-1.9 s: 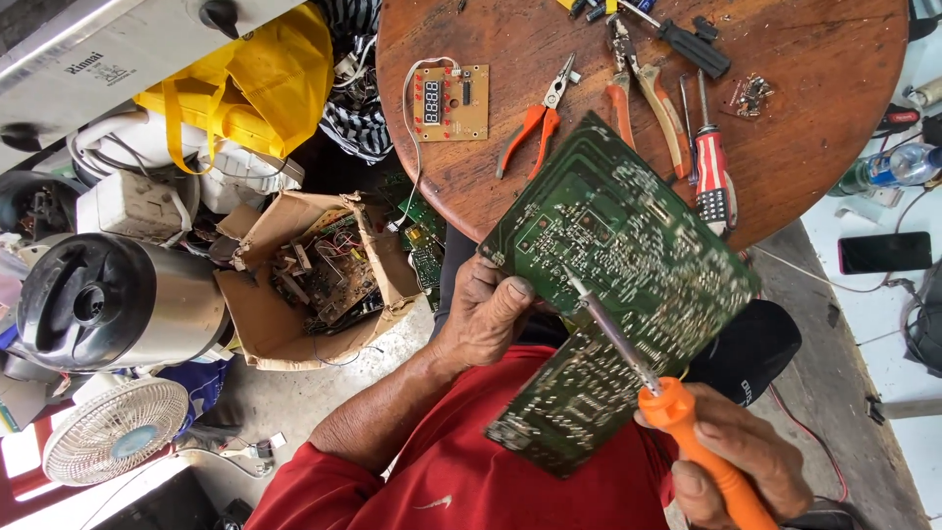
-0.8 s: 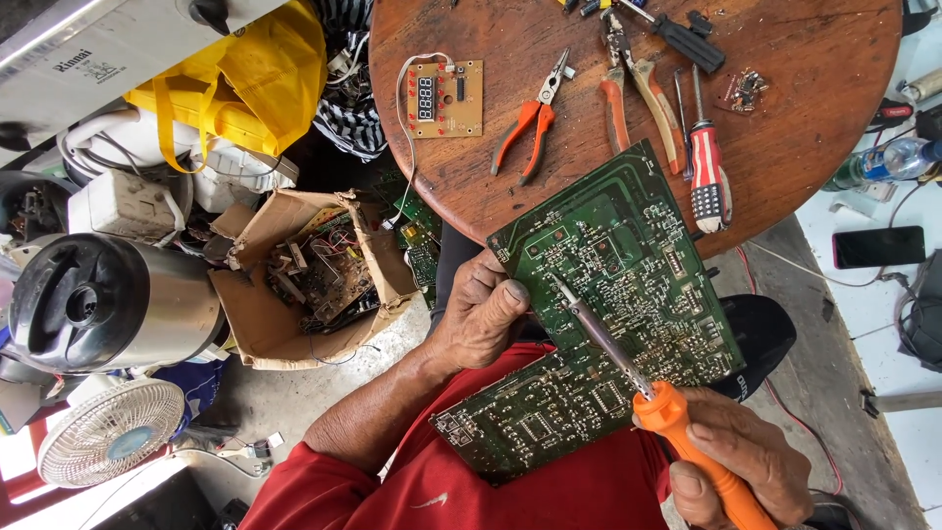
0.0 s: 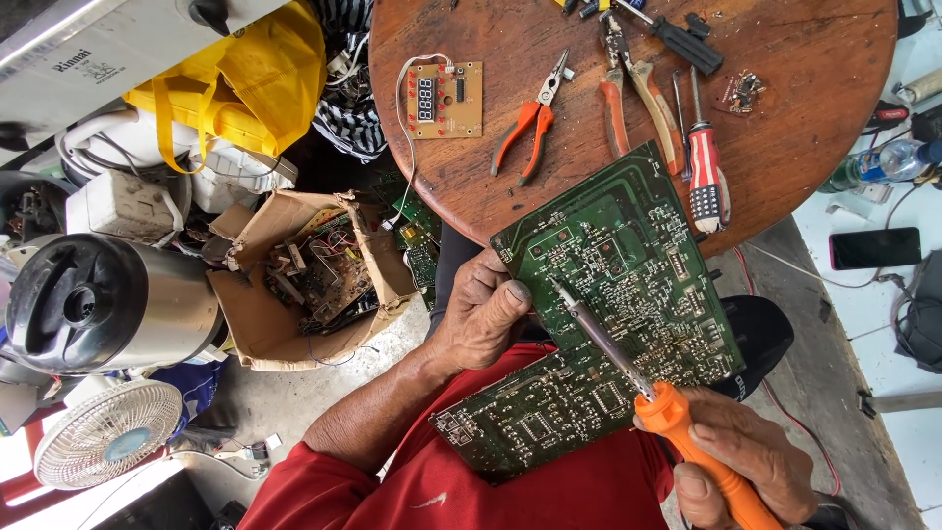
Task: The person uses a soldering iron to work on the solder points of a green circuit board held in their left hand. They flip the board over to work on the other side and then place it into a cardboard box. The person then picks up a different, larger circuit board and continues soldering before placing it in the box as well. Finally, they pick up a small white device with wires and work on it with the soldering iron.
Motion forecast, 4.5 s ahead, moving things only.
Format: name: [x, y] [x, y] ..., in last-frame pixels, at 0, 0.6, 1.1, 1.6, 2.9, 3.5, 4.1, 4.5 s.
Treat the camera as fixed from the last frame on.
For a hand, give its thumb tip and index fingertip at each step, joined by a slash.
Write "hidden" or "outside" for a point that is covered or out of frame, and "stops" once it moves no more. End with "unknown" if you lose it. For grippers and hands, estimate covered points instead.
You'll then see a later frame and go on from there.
L-shaped green and brown circuit board: [611, 315] [611, 312] [591, 305] [561, 293] [552, 302] stops
orange-handled soldering iron: [661, 408] [655, 409] [722, 345] [621, 326] [586, 359] stops
left hand: [524, 288]/[552, 251] [524, 278]/[547, 243] [510, 262]/[537, 233] [490, 257]/[502, 238] [496, 266]/[507, 252] stops
right hand: [691, 467]/[705, 426] [678, 466]/[694, 430] [723, 395]/[734, 392] [607, 382]/[628, 350] [595, 413]/[611, 375] [590, 415]/[605, 378] stops

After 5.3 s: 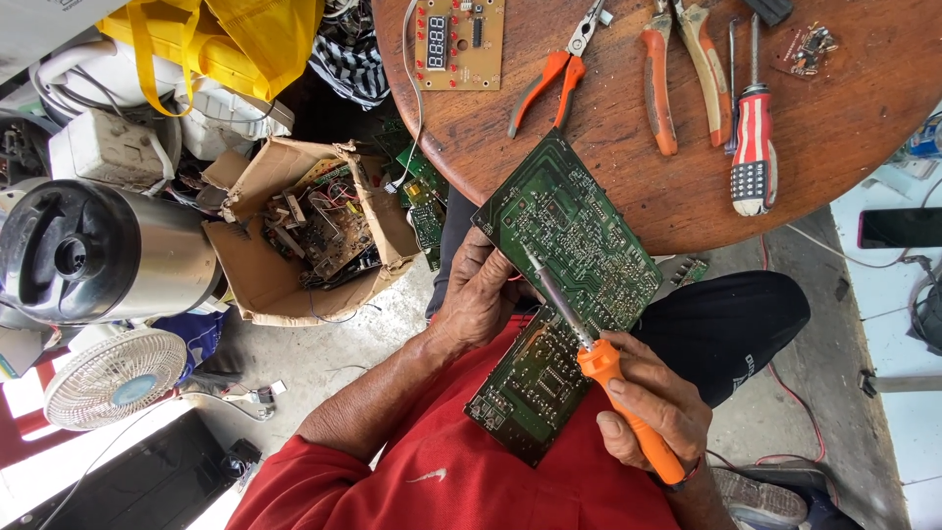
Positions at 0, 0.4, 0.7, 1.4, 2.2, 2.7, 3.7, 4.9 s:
right hand: [606, 420]/[614, 385] [607, 411]/[620, 374] [608, 411]/[622, 374] [609, 417]/[618, 380] [607, 411]/[617, 376] [608, 416]/[615, 379] [611, 404]/[620, 368] [613, 404]/[622, 368]

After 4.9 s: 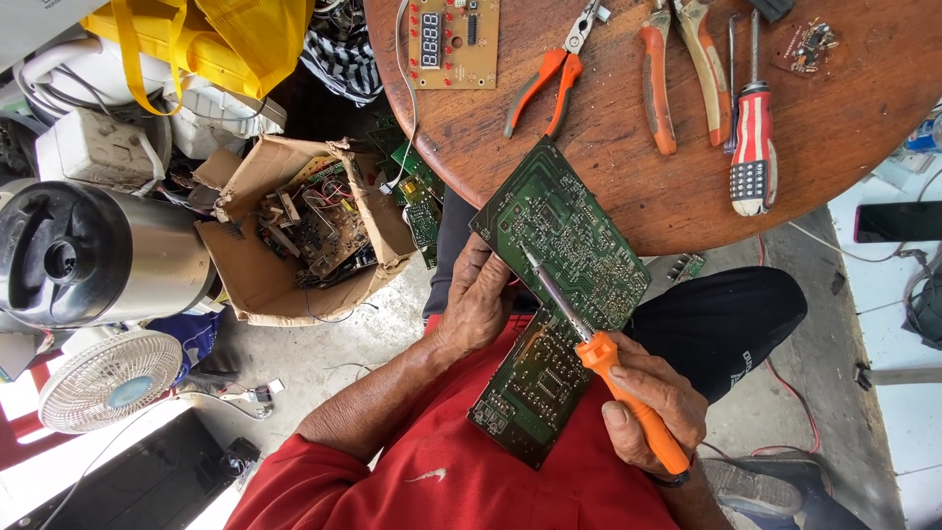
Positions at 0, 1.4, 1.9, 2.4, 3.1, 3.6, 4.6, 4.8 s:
L-shaped green and brown circuit board: [565, 299] [567, 300] [568, 299] [570, 298] [580, 297] [580, 296] [601, 288] [603, 293]
orange-handled soldering iron: [596, 352] [598, 354] [598, 352] [611, 353] [670, 295] [648, 319] [701, 291] [703, 292]
left hand: [508, 248]/[520, 219] [509, 248]/[520, 217] [514, 247]/[525, 219] [509, 246]/[522, 216] [507, 265]/[516, 257] [510, 267]/[514, 259] [506, 263]/[499, 254] [508, 268]/[500, 256]
right hand: [611, 406]/[620, 369] [614, 405]/[621, 368] [615, 403]/[620, 367] [626, 412]/[636, 370] [613, 351]/[653, 329] [595, 358]/[631, 355] [678, 333]/[678, 330] [663, 330]/[683, 326]

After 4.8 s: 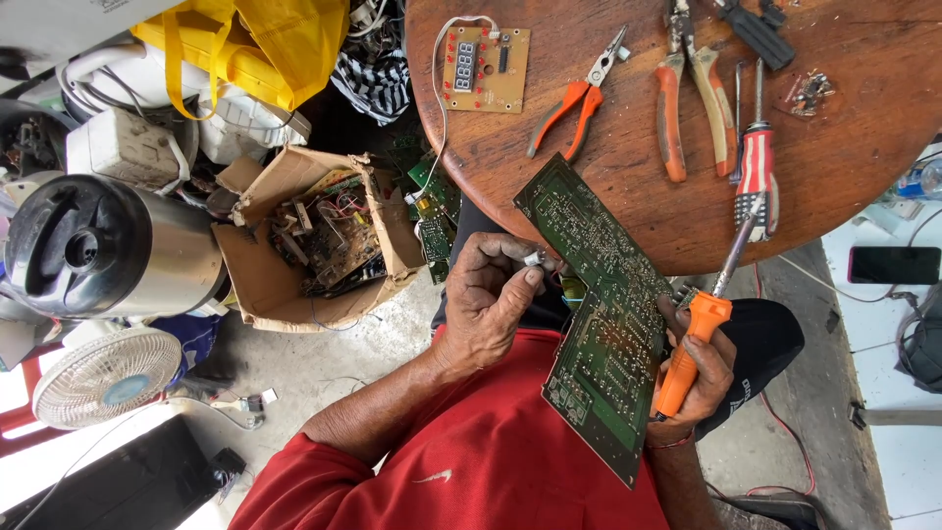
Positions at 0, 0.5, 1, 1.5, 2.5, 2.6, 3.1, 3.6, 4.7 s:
L-shaped green and brown circuit board: [614, 308] [606, 300] [655, 298] [767, 175] [656, 117] [660, 113] [656, 103] [643, 110] [624, 222]
orange-handled soldering iron: [709, 311] [713, 306] [753, 266] [862, 225] [921, 314] [929, 322] [896, 316] [862, 304] [772, 327]
left hand: [534, 271]/[526, 260] [651, 4]/[640, 9] [577, 174]/[602, 121] [591, 147]/[598, 143] [504, 106]/[514, 80] [504, 113]/[535, 98] [497, 116]/[519, 108] [493, 134]/[508, 115] [551, 202]/[570, 196]
right hand: [670, 346]/[690, 341] [648, 346]/[689, 337] [652, 336]/[743, 300] [796, 274]/[855, 257] [822, 356]/[892, 349] [833, 363]/[899, 356] [808, 361]/[869, 348] [786, 350]/[835, 337] [661, 410]/[751, 390]

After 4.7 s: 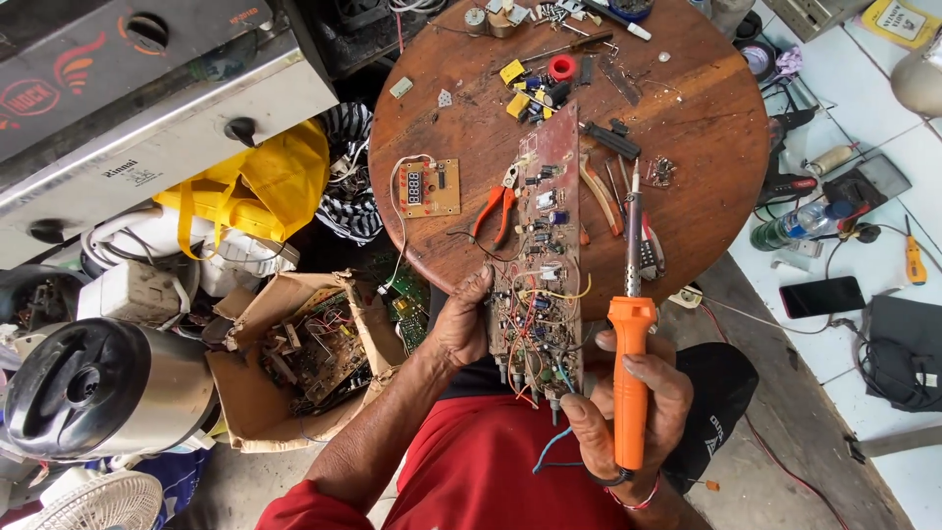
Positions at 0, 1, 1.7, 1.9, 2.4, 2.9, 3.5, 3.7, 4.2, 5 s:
L-shaped green and brown circuit board: [537, 272] [557, 251] [589, 239] [571, 253] [558, 259] [546, 261] [556, 256] [469, 263] [293, 318] [381, 268]
orange-handled soldering iron: [631, 315] [648, 281] [711, 301] [684, 327] [648, 348] [635, 340] [664, 358] [546, 274] [504, 265] [523, 270]
left hand: [491, 274]/[507, 268] [465, 265]/[473, 262] [509, 270]/[505, 243] [567, 277]/[553, 240] [550, 260]/[542, 245] [529, 257]/[528, 248] [469, 354]/[472, 312] [428, 372]/[444, 344] [267, 382]/[272, 367] [373, 282]/[379, 283]
right hand: [578, 400]/[629, 363] [605, 348]/[653, 315] [640, 340]/[695, 335] [622, 346]/[659, 357] [603, 360]/[620, 375] [594, 360]/[609, 369] [602, 324]/[639, 303] [518, 334]/[548, 301] [505, 337]/[507, 295] [512, 324]/[518, 294]

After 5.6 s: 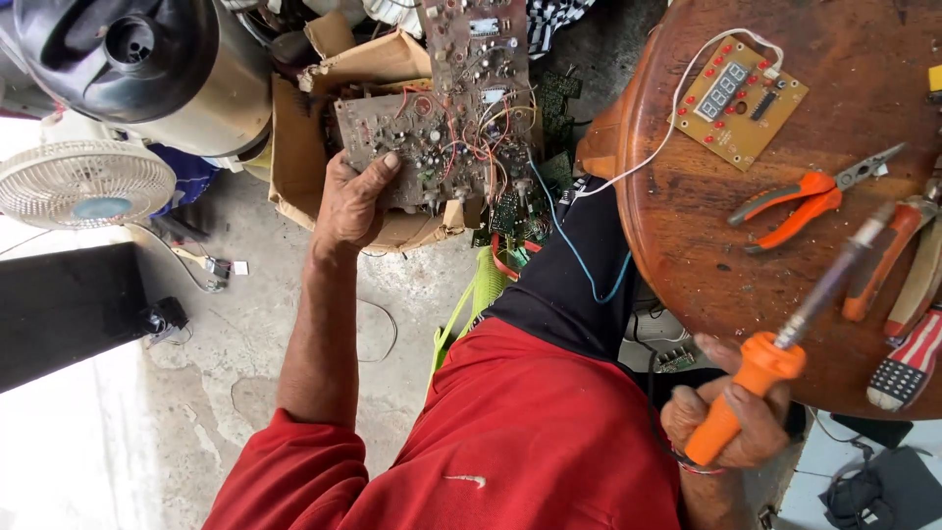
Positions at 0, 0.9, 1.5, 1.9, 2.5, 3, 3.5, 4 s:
L-shaped green and brown circuit board: [461, 118] [555, 128] [592, 164] [566, 158] [326, 83] [526, 148] [532, 150] [530, 155]
orange-handled soldering iron: [770, 361] [758, 349] outside outside [842, 344] [825, 321] [772, 280] [755, 286]
left hand: [398, 156]/[367, 185] [471, 180]/[451, 188] [489, 218]/[489, 197] [474, 216]/[466, 214] [299, 149]/[302, 128] [513, 168]/[514, 164] [531, 185]/[534, 188] [414, 160]/[410, 159]
right hand: [698, 393]/[740, 396] [642, 356]/[720, 368] [859, 432]/outside [847, 406]/outside [746, 365]/[799, 371] [749, 329]/[777, 332] [712, 297]/[732, 293] [703, 298]/[727, 281]

